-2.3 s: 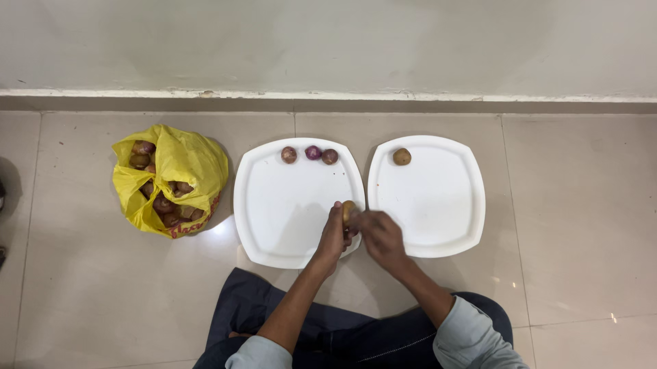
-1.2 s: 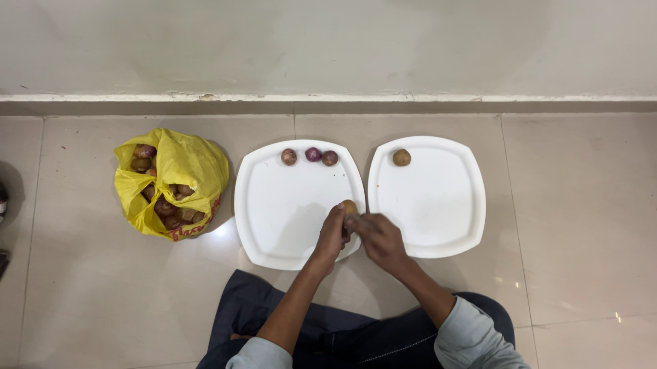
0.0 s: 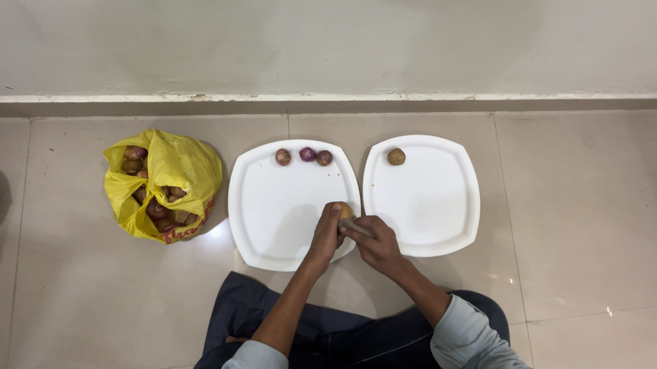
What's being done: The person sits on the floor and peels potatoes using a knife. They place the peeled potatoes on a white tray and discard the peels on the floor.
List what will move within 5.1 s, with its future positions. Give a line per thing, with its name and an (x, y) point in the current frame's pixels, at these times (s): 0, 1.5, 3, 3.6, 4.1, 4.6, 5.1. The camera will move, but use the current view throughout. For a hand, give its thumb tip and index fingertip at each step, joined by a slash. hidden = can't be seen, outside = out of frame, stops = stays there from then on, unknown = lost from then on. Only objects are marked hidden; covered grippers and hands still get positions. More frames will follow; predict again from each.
small grey scraping blade: (346, 224) (358, 206) (346, 221) (360, 204) (358, 205) (350, 219) (359, 204)
right hand: (355, 233)/(345, 227) (366, 219)/(359, 203) (355, 232)/(346, 224) (369, 220)/(363, 206) (366, 219)/(360, 204) (359, 234)/(347, 225) (368, 217)/(362, 204)

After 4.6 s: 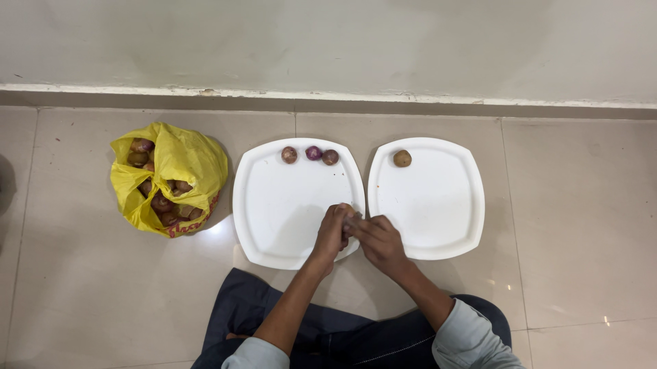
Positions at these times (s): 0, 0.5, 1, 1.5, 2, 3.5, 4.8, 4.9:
small grey scraping blade: (351, 219) (361, 205) (352, 220) (359, 204) (349, 220) (361, 208) (354, 216) (347, 222)
left hand: (341, 202)/(352, 217) (340, 205)/(354, 210) (342, 205)/(353, 218) (341, 206)/(357, 226) (337, 205)/(350, 203) (339, 211)/(353, 207) (338, 205)/(352, 217) (338, 203)/(351, 217)
right hand: (359, 234)/(348, 225) (369, 218)/(364, 204) (361, 232)/(353, 224) (368, 218)/(363, 204) (358, 232)/(350, 224) (368, 220)/(363, 209) (366, 225)/(358, 219) (357, 233)/(349, 226)

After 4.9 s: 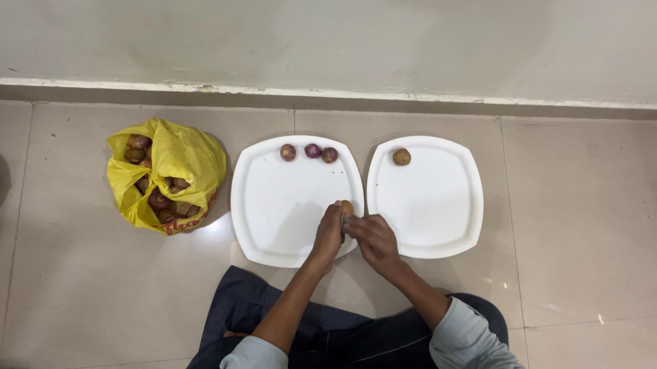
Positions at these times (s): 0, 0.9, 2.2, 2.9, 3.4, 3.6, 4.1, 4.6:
oval yellow-brown potato: (346, 210) (349, 215) (344, 222) (352, 229) (394, 254) (407, 260) (414, 267) (389, 249)
small grey scraping blade: (346, 220) (356, 207) (358, 220) (357, 235) (409, 248) (422, 269) (436, 268) (405, 243)
left hand: (337, 201)/(350, 216) (339, 202)/(354, 213) (336, 217)/(349, 212) (345, 221)/(358, 226) (384, 242)/(398, 253) (399, 257)/(416, 254) (406, 255)/(416, 266) (378, 235)/(392, 244)
right hand: (356, 232)/(347, 225) (366, 219)/(357, 207) (361, 234)/(359, 218) (363, 245)/(359, 235) (411, 261)/(411, 248) (425, 283)/(426, 272) (434, 284)/(439, 272) (408, 259)/(407, 247)

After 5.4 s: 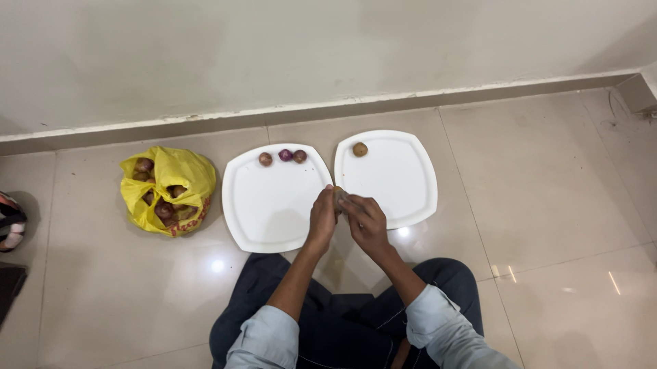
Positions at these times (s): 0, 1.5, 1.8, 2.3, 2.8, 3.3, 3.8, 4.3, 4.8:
small grey scraping blade: (341, 198) (345, 188) (344, 188) (335, 197) (355, 206) (357, 199) (360, 198) (339, 200) (336, 201)
left hand: (328, 187)/(342, 202) (333, 188)/(340, 183) (328, 185)/(340, 200) (324, 187)/(338, 197) (346, 213)/(334, 201) outside (437, 281)/(443, 297) (327, 193)/(331, 194) (326, 190)/(337, 205)
right hand: (351, 212)/(342, 200) (354, 201)/(349, 189) (355, 203)/(346, 191) (344, 211)/(335, 202) (338, 213)/(339, 190) (344, 207)/(347, 187) (346, 204)/(351, 184) (351, 214)/(338, 194) (344, 210)/(338, 194)

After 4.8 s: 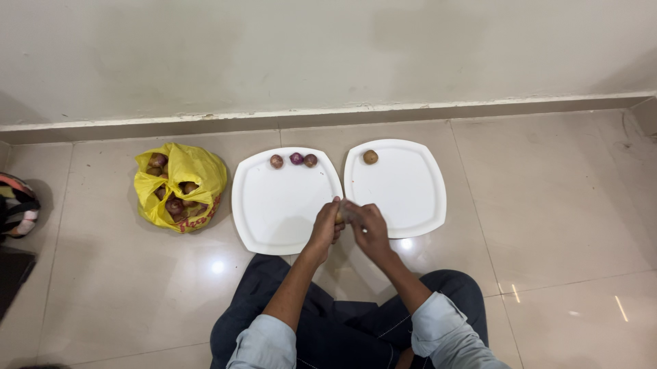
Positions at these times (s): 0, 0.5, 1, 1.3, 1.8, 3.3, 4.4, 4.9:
left hand: (335, 198)/(345, 213) (330, 196)/(343, 212) (330, 198)/(341, 197) (330, 201)/(343, 207) (332, 198)/(345, 216) (330, 201)/(346, 208) (324, 200)/(340, 216) (330, 202)/(340, 212)
right hand: (352, 219)/(347, 202) (354, 217)/(349, 207) (353, 221)/(344, 215) (348, 224)/(341, 217) (355, 215)/(352, 202) (359, 214)/(353, 202) (349, 225)/(345, 219) (354, 223)/(344, 214)

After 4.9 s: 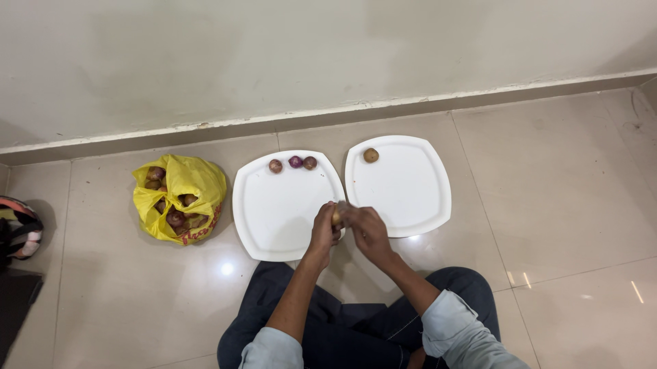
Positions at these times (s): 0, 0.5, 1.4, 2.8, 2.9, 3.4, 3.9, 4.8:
left hand: (330, 202)/(341, 212) (337, 205)/(348, 216) (333, 205)/(347, 220) (347, 221)/(337, 200) (348, 224)/(338, 203) (343, 225)/(338, 204) (348, 227)/(339, 206) (329, 201)/(344, 212)
right hand: (355, 223)/(344, 214) (358, 221)/(351, 207) (360, 218)/(352, 204) (357, 217)/(345, 209) (358, 210)/(348, 201) (350, 225)/(338, 221) (355, 216)/(345, 209) (354, 211)/(350, 198)

